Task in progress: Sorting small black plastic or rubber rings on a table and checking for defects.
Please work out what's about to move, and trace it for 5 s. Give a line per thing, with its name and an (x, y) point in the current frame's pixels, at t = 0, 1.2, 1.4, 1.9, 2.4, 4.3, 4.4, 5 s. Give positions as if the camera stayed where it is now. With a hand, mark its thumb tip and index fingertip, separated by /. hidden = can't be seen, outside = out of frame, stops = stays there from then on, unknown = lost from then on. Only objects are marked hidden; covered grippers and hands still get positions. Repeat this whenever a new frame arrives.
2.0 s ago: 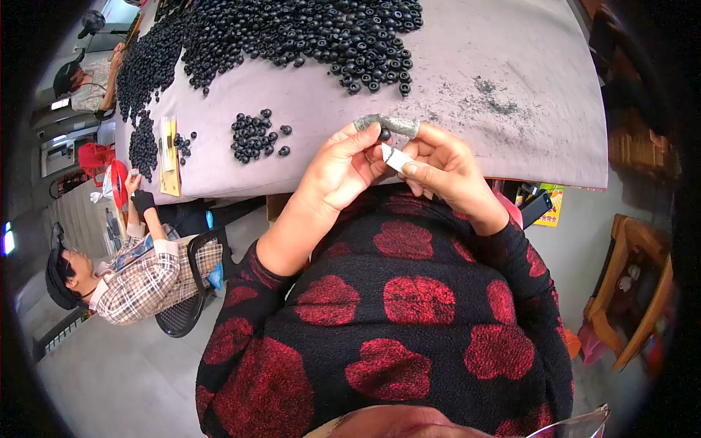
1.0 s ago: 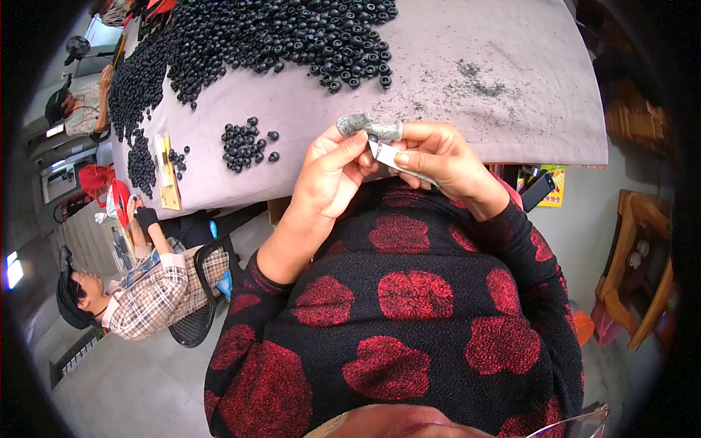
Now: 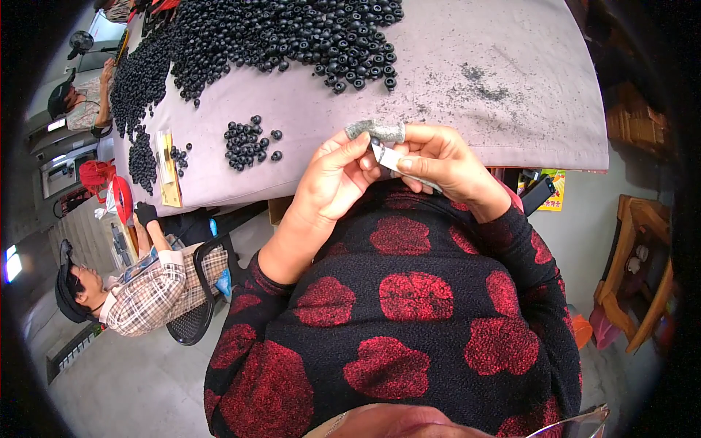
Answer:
small knife with white-wrapped handle: (392, 160) (393, 161) (396, 156) (405, 154) (404, 154) (396, 162) stops
left hand: (361, 137)/(368, 135) (359, 135)/(369, 136) (358, 135)/(370, 136) (297, 130)/(294, 122) (290, 70)/(281, 68) (364, 141)/(378, 127) stops
right hand: (399, 164)/(378, 152) (397, 159)/(379, 155) (400, 156)/(385, 155) (407, 153)/(387, 136) (406, 153)/(386, 139) (403, 161)/(379, 144) stops

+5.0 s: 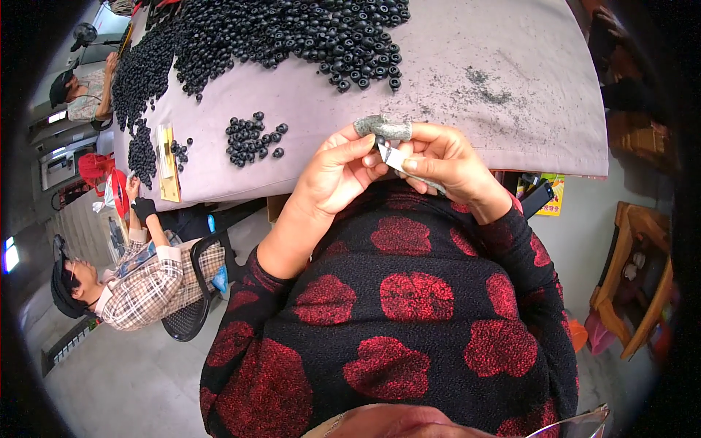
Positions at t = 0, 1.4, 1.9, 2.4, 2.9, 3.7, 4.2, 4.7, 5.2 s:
small knife with white-wrapped handle: (399, 162) (406, 155) (405, 154) (400, 155) (402, 157) (402, 155) (407, 149) (402, 151) (396, 150)
small black ring: hidden hidden hidden (350, 112) (379, 134) (381, 136) (383, 136) (378, 137) hidden
left hand: (366, 137)/(380, 124) (325, 65)/(319, 58) (330, 82)/(327, 75) (342, 107)/(341, 95) (373, 123)/(384, 117) (366, 130)/(384, 121) (373, 129)/(387, 122) (367, 131)/(378, 122) (231, 126)/(228, 117)
right hand: (406, 162)/(383, 145) (408, 154)/(392, 143) (407, 153)/(391, 145) (403, 156)/(384, 130) (406, 159)/(383, 131) (408, 156)/(382, 133) (409, 148)/(387, 135) (407, 154)/(380, 129) (400, 149)/(378, 133)

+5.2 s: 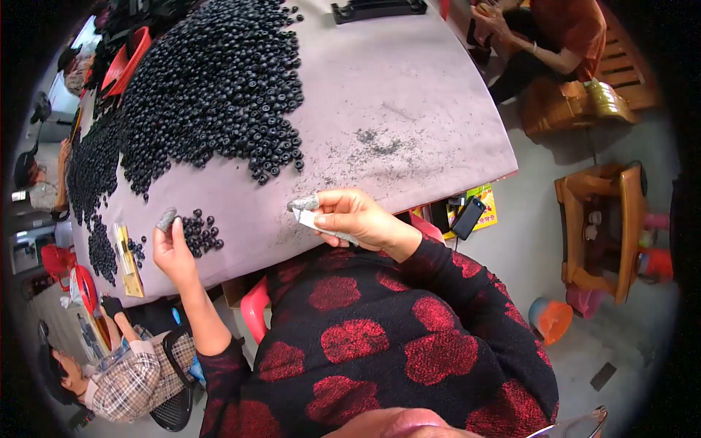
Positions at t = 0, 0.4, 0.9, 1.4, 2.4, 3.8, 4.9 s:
small knife with white-wrapped handle: (313, 221) (332, 212) (331, 212) (332, 211) stops
handful of black rings: (199, 234) (199, 234) (197, 226) (195, 222) (180, 294) hidden hidden
left hand: (178, 220)/(175, 213) (187, 218)/(183, 213) (229, 211)/(193, 199) (219, 203)/(206, 196) (189, 271)/(180, 270) (189, 261)/(183, 257) (303, 417)/(335, 404)
right hand: (315, 220)/(296, 210) (332, 212)/(312, 197) (332, 209)/(314, 198) (331, 208)/(312, 194) (335, 201)/(317, 185) (336, 204)/(316, 189) (337, 203)/(317, 192)

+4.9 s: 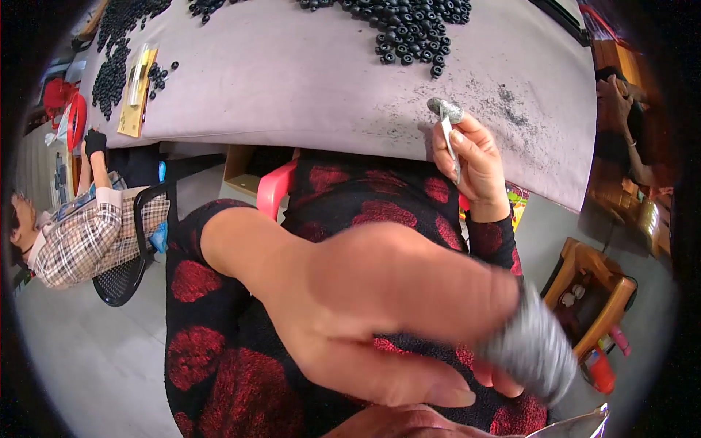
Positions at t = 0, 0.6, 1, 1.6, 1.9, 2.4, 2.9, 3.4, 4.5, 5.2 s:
small knife with white-wrapped handle: (448, 134) (445, 137) (446, 134) (444, 135) (436, 133) (450, 106) (478, 72) hidden (464, 7) (447, 24)
small black ring: hidden hidden hidden hidden hidden hidden hidden hidden outside (428, 8)
left hand: (437, 397)/(493, 377) (410, 407)/(557, 366) (423, 407)/(500, 388) (452, 302)/(521, 263) (448, 211)/(497, 159) (360, 14)/(353, 4) outside (403, 7)/outside outside (423, 9)/outside
right hand: (455, 132)/(435, 108) (451, 135)/(429, 108) (455, 134)/(434, 111) (450, 133)/(432, 113) (441, 134)/(424, 117) (454, 105)/(438, 90) (494, 72)/(460, 21) unknown

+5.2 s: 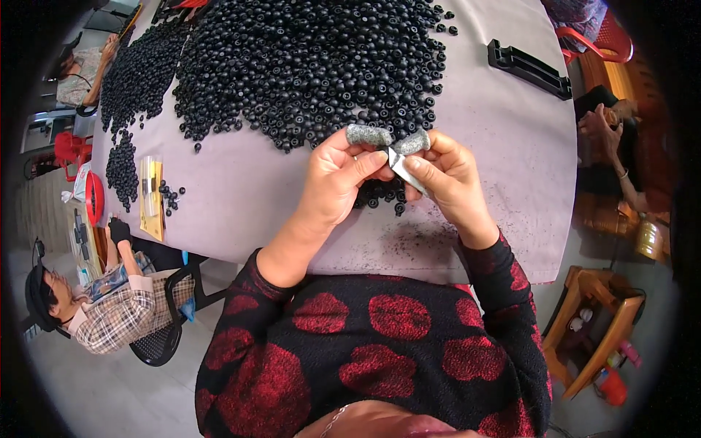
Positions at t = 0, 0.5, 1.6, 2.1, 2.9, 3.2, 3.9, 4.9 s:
small knife with white-wrapped handle: (403, 169) (414, 158) (400, 169) (396, 176) (399, 171) stops
left hand: (380, 156)/(383, 138) (367, 149)/(372, 134) (372, 152)/(383, 132) (365, 142)/(375, 131) (367, 147)/(377, 134) stops
right hand: (409, 160)/(402, 154) (412, 164)/(402, 141) (400, 180)/(385, 153) (394, 185)/(384, 159) (399, 179)/(383, 153) stops

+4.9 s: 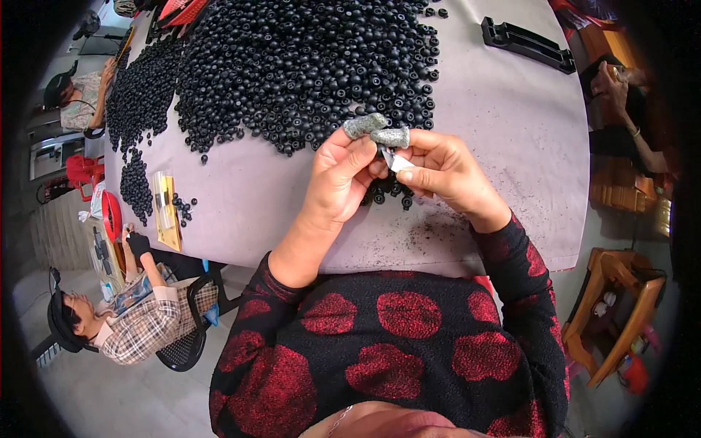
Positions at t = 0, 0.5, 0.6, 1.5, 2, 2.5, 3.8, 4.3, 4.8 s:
small knife with white-wrapped handle: (401, 164) (402, 164) (403, 163) (409, 147) (412, 144) (409, 146) (401, 164) stops
small black ring: (381, 149) (382, 149) (382, 150) (322, 185) (299, 200) stops
left hand: (370, 145)/(376, 124) (372, 144)/(376, 120) (373, 145)/(378, 122) (310, 197)/(308, 190) (304, 138)/(297, 132) (314, 136)/(307, 125) (367, 132)/(383, 135) (367, 137)/(379, 131) (369, 138)/(383, 130)
right hand: (399, 172)/(380, 144) (399, 171)/(379, 145) (401, 171)/(380, 146) (406, 154)/(392, 126) (408, 152)/(396, 126) (407, 154)/(393, 128) (402, 171)/(381, 144) (400, 177)/(385, 153) (402, 175)/(383, 150)

